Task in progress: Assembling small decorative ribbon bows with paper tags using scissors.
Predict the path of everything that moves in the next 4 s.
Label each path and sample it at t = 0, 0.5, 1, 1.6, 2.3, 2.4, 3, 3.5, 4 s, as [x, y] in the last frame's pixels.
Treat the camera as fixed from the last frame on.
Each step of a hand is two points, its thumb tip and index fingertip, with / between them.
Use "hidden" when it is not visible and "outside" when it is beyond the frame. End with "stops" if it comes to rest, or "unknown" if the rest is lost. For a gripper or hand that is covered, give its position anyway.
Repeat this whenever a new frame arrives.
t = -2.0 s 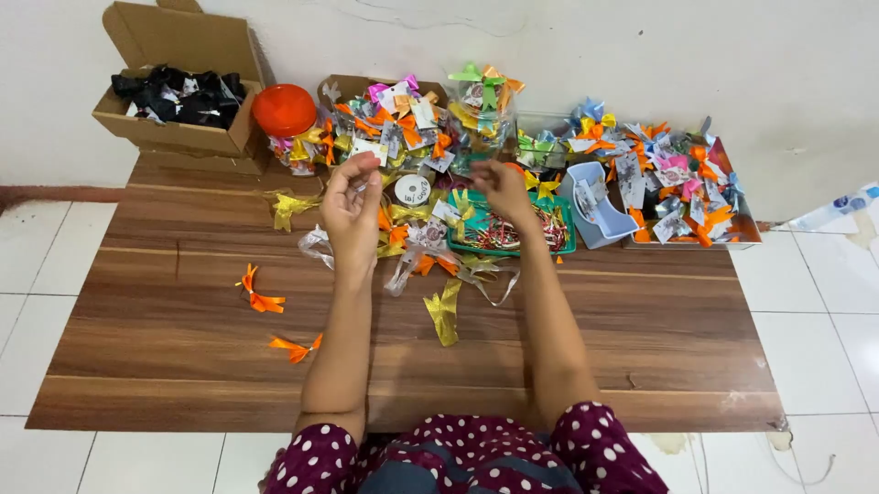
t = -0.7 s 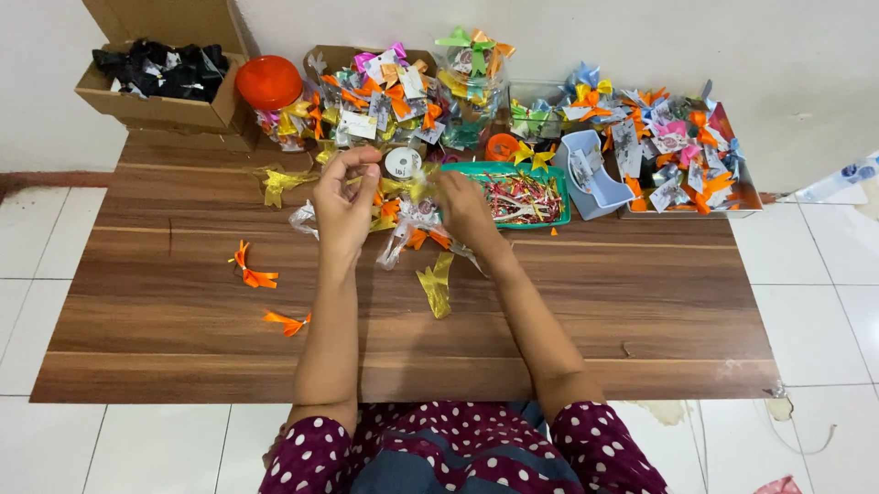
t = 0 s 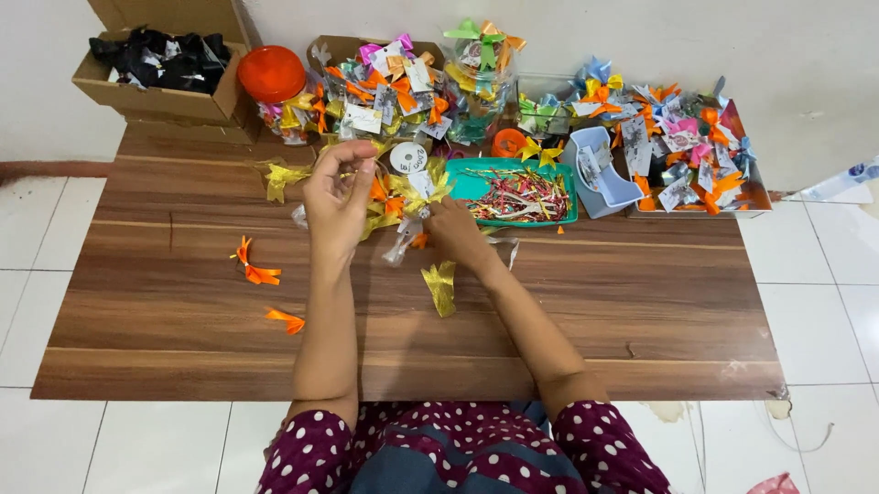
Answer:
orange ribbon bow: [420, 240] [467, 187] [472, 205] [469, 214] [467, 210] [463, 207] [477, 230] [477, 217] [465, 215]
left hand: [374, 160]/[377, 153] [424, 181]/[426, 173] [456, 210]/[458, 208] [463, 217]/[460, 216] [465, 219]/[461, 213] [461, 217]/[458, 207] [464, 237]/[465, 232] [472, 224]/[462, 208] [461, 223]/[464, 216]
right hand: [427, 237]/[429, 228] [468, 191]/[469, 169] [469, 210]/[475, 159] [468, 221]/[488, 161] [469, 217]/[495, 156] [464, 220]/[493, 153] [472, 232]/[493, 154] [485, 211]/[528, 150] [478, 215]/[523, 152]

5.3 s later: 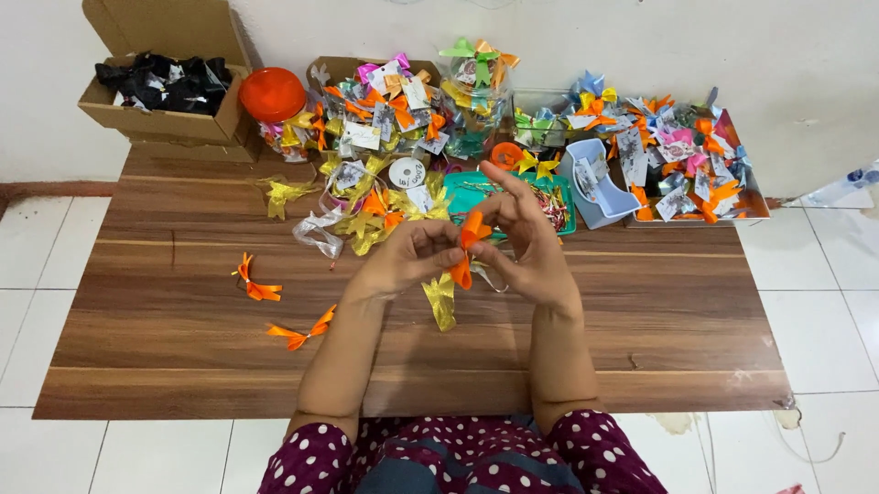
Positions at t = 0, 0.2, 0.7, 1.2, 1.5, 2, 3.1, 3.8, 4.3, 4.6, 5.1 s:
orange ribbon bow: [467, 246] [469, 233] [458, 231] [462, 235] [456, 239] [444, 221] [462, 226] [457, 222] [459, 219] [457, 215] [463, 220]
left hand: [463, 257]/[464, 252] [462, 233]/[463, 216] [460, 232]/[454, 228] [461, 237]/[457, 234] [458, 240]/[454, 238] [444, 216]/[437, 221] [462, 222]/[455, 229] [460, 221]/[453, 222] [454, 222]/[450, 223] [455, 218]/[452, 220] [458, 223]/[458, 222]
right hand: [468, 246]/[488, 162] [473, 231]/[502, 155] [465, 237]/[496, 159] [477, 230]/[501, 159] [472, 225]/[492, 157] [452, 253]/[494, 153] [480, 224]/[501, 163] [465, 222]/[474, 163] stops

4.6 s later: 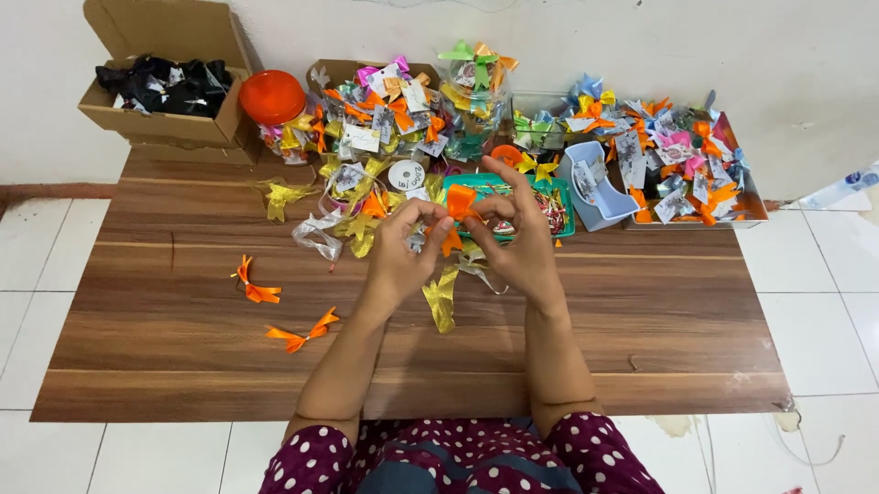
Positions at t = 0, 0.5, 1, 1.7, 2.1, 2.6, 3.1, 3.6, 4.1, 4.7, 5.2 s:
orange ribbon bow: [456, 217] [463, 222] [455, 221] [450, 221] [447, 220] [450, 219] [456, 218] [428, 204] [424, 203] [425, 203] [429, 214]
printed paper tag with yellowish edge: hidden hidden hidden hidden hidden hidden hidden hidden [592, 177] [581, 153] [478, 230]
left hand: [454, 219]/[452, 222] [457, 224]/[457, 223] [448, 219]/[446, 221] [448, 219]/[446, 224] [444, 217]/[440, 224] [444, 216]/[441, 225] [450, 218]/[446, 228] [425, 205]/[418, 211] [418, 204]/[414, 211] [421, 206]/[415, 210] [428, 212]/[426, 219]
right hand: [465, 223]/[485, 160] [464, 226]/[490, 157] [458, 246]/[483, 163] [459, 225]/[491, 151] [458, 230]/[499, 148] [455, 230]/[492, 147] [465, 224]/[498, 152] [564, 176]/[566, 163] [563, 190]/[574, 198] [583, 162]/[607, 140] [474, 226]/[475, 245]

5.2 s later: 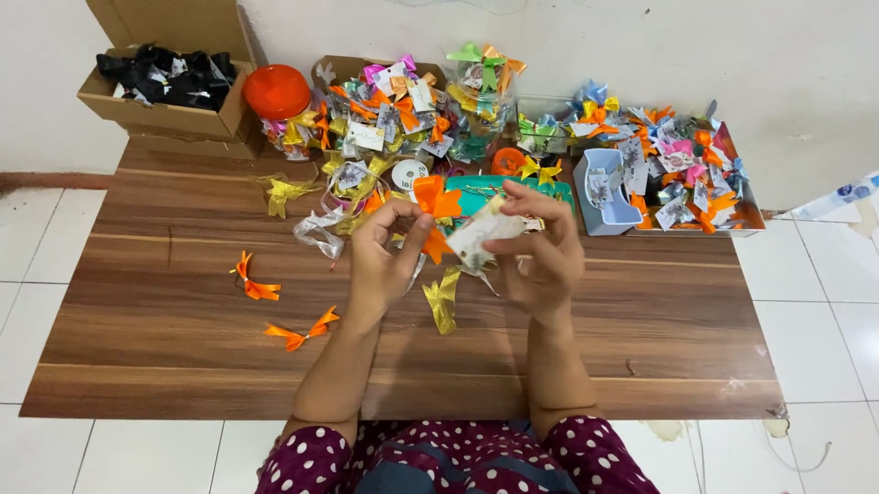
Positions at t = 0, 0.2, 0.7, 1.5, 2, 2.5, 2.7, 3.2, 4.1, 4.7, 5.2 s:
printed paper tag with yellowish edge: [485, 233] [503, 196] [504, 214] [501, 191] [598, 186] [594, 190] [594, 190] hidden hidden hidden hidden
light blue plastic tag holder: [604, 192] [604, 192] [604, 192] [604, 192] [604, 192] [606, 189] [602, 188] [597, 190] [590, 182] stops
right hand: [481, 229]/[482, 248] [526, 194]/[517, 201] [514, 216]/[517, 195] [517, 194]/[528, 178] [598, 197]/[603, 204] [579, 204]/[598, 220] [578, 206]/[596, 220] [607, 197]/[608, 190] [590, 188]/[587, 186] [589, 183]/[584, 171] [592, 191]/[588, 176]

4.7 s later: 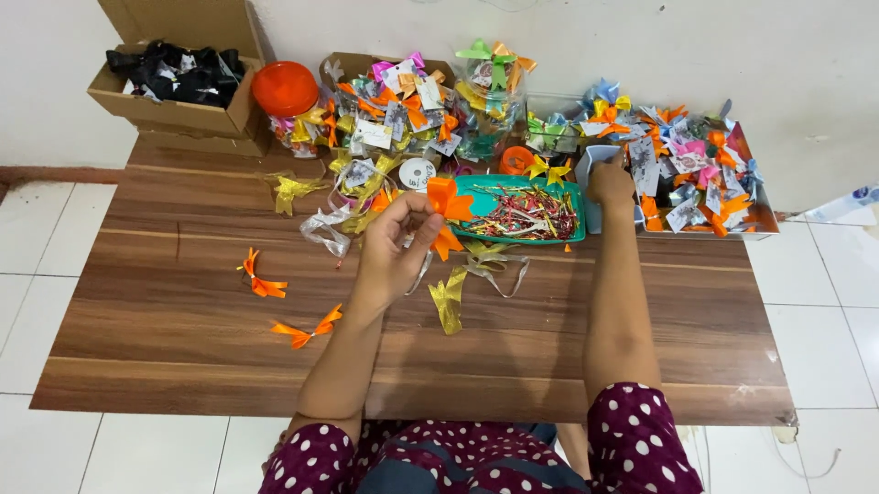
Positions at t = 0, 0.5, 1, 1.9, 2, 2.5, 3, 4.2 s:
grey printed paper tag: hidden hidden [605, 168] [565, 162] [541, 187] [483, 234] [499, 254] [492, 223]
right hand: [600, 186]/[596, 173] [603, 194]/[599, 179] [617, 182]/[608, 168] [574, 154]/[580, 143] [545, 179]/[549, 165] [482, 242]/[491, 184] [508, 244]/[538, 177] [510, 227]/[518, 181]

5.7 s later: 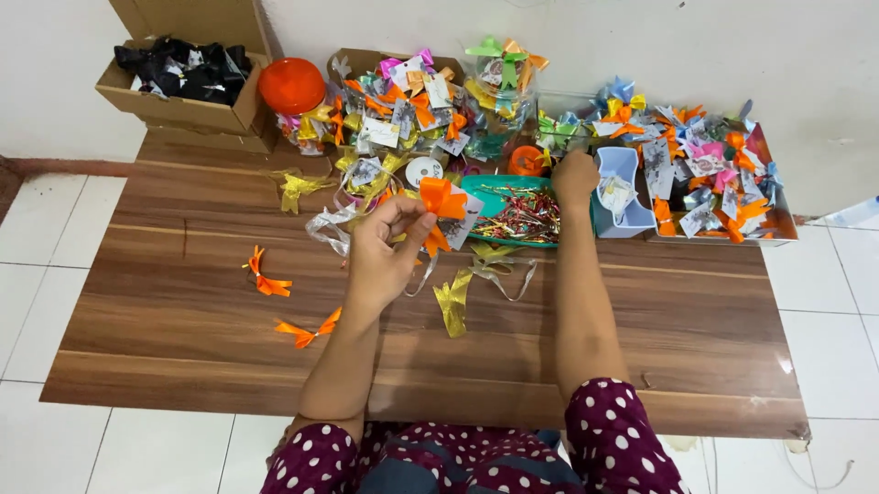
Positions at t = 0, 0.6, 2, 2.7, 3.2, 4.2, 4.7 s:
orange ribbon bow: [439, 214] [452, 214] [441, 210] [441, 211] [441, 211] [448, 229] [446, 227]
grey printed paper tag: hidden hidden hidden [618, 185] [659, 164] [497, 222] [499, 216]
left hand: [432, 213]/[429, 213] [444, 214]/[442, 218] [435, 210]/[431, 214] [436, 209]/[432, 215] [436, 210]/[432, 213] [449, 226]/[444, 227] [443, 227]/[441, 226]
right hand: [564, 165]/[573, 164] [558, 163]/[560, 140] [614, 203]/[639, 193] [622, 199]/[621, 199] [662, 171]/[668, 189] [512, 227]/[495, 242] [507, 220]/[497, 237]

